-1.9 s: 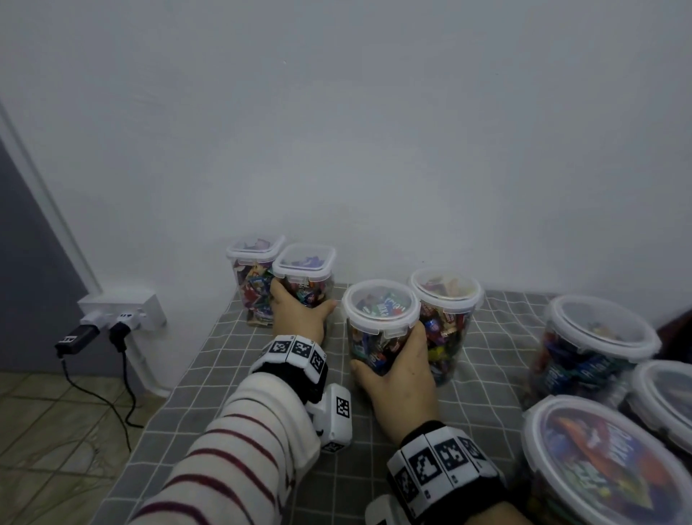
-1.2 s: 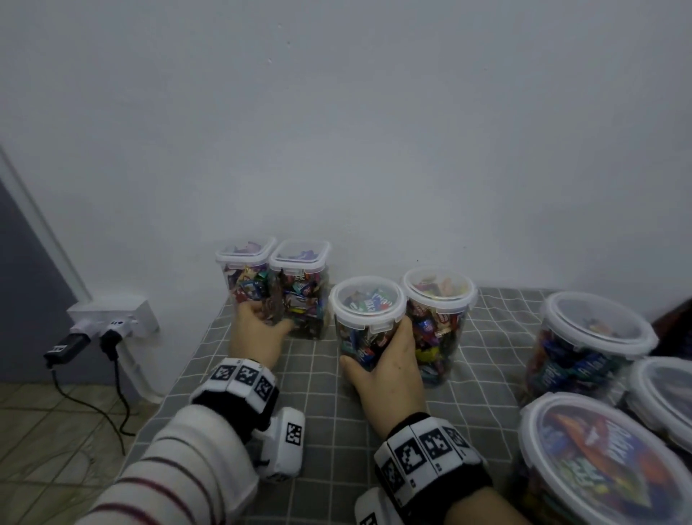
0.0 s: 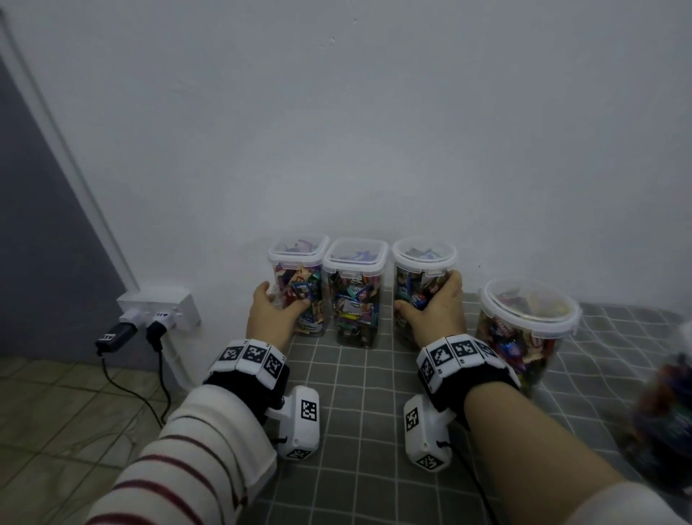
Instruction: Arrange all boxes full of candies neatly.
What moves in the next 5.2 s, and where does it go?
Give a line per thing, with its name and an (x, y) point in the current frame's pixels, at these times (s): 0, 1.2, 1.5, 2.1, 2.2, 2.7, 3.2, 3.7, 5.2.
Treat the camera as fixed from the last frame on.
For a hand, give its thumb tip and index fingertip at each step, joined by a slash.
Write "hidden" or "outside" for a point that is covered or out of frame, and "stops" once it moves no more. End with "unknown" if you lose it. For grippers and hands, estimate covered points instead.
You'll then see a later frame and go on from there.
round clear jar of orange and mixed candies: (523, 333) (523, 333) (523, 333) (523, 333) (523, 333) (523, 333) (508, 327) (489, 292) (485, 299)
round clear jar of yellow and red candies: outside outside outside outside outside (379, 388) (356, 348) (358, 347) (375, 372)
left hand: (303, 298)/(271, 284) (373, 324)/(376, 322) (411, 369)/(422, 366) outside outside (434, 435)/(363, 363) (394, 368)/(336, 317) (392, 367)/(335, 313) (427, 419)/(364, 353)
right hand: (398, 303)/(442, 274) (398, 335)/(438, 305) (425, 385)/(445, 352) outside outside (552, 399)/(595, 358) (481, 351)/(526, 319) (461, 312)/(506, 291) outside

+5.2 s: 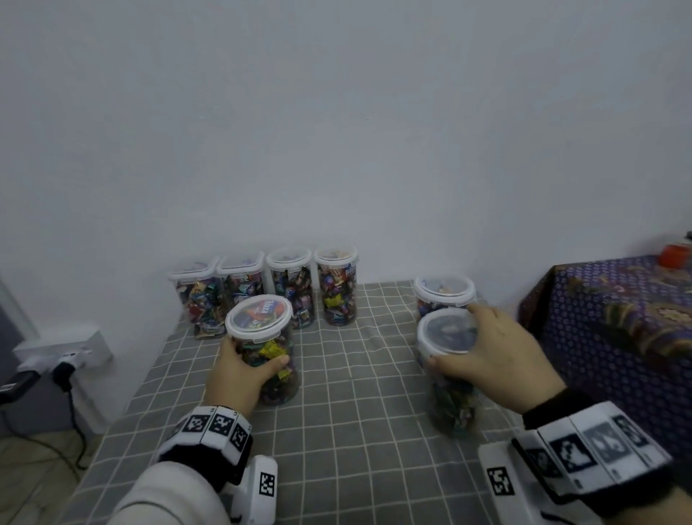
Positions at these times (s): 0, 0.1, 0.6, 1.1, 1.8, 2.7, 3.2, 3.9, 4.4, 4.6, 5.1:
round clear jar of blue and purple candies: (443, 298) (443, 298) (443, 298) (421, 301) (386, 278) stops
round clear jar of green and mixed candies: (452, 370) (417, 383) (367, 395) (367, 395) (367, 395) (360, 390) (386, 358) (435, 278) stops
round clear jar of yellow and red candies: (264, 349) (264, 348) (266, 347) (269, 339) (269, 335) (284, 340) (301, 340) (313, 332) (313, 331) (313, 332) (356, 342)
left hand: (286, 359)/(245, 330) (286, 358)/(246, 329) (285, 356)/(248, 324) (288, 347)/(252, 311) (287, 346)/(252, 311) (307, 346)/(266, 317) (322, 350)/(283, 318) (332, 343)/(292, 309) (332, 343)/(293, 307) (333, 343)/(293, 309) (376, 362)/(341, 323)
right hand: (420, 358)/(447, 315) (387, 377)/(410, 325) (423, 301)/(466, 269) (394, 305)/(429, 281) (372, 280)/(402, 264) (370, 428)/(357, 346) (386, 386)/(393, 327) (423, 285)/(448, 269) (424, 297)/(436, 288) (403, 327)/(411, 307) (352, 377)/(365, 313)

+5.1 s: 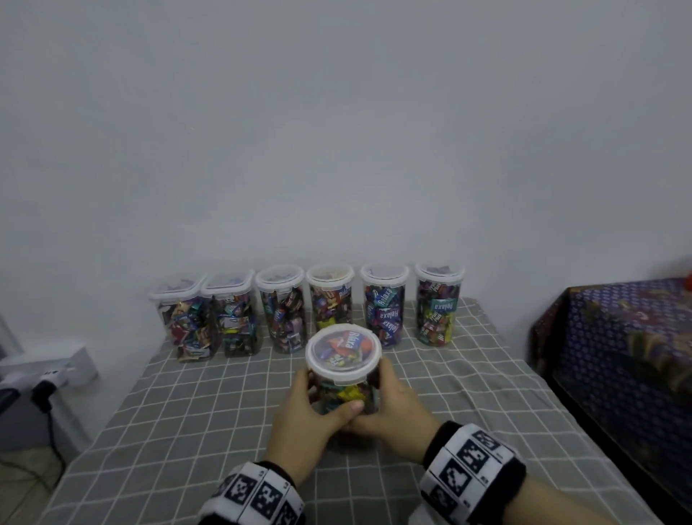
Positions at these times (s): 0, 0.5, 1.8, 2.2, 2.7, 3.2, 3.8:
round clear jar of yellow and red candies: (344, 381) (492, 339) (491, 300) (486, 300) (494, 296) stops
left hand: (367, 404)/(330, 356) (382, 337)/(362, 297) (438, 293)/(436, 255) (449, 307)/(449, 262) (404, 302)/(400, 262) (405, 301)/(403, 261) (347, 288)/(338, 258)
right hand: (338, 424)/(356, 346) (480, 355)/(512, 315) (492, 278)/(513, 254) (488, 281)/(505, 262) (444, 299)/(449, 273) (439, 280)/(436, 275) (396, 290)/(398, 270)

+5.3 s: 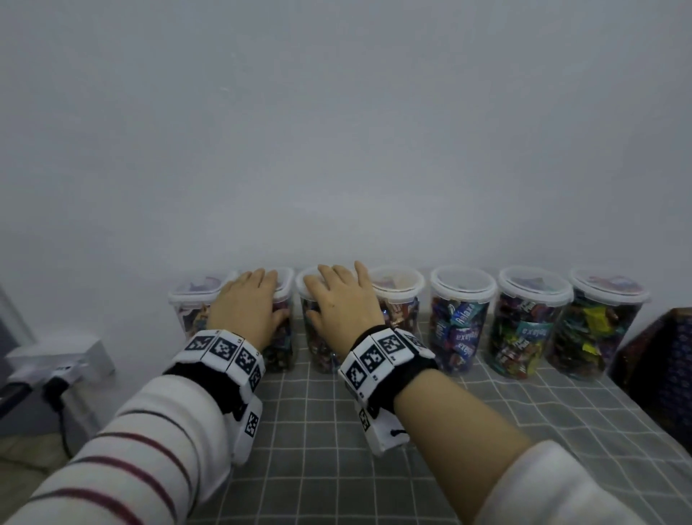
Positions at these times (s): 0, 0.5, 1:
square clear candy box with white lid: (201, 308) (201, 308) (218, 323)
left hand: (289, 304)/(275, 272) (296, 292)/(282, 271) (236, 290)/(219, 263)
right hand: (309, 303)/(306, 276) (323, 295)/(304, 274) (324, 307)/(310, 288)

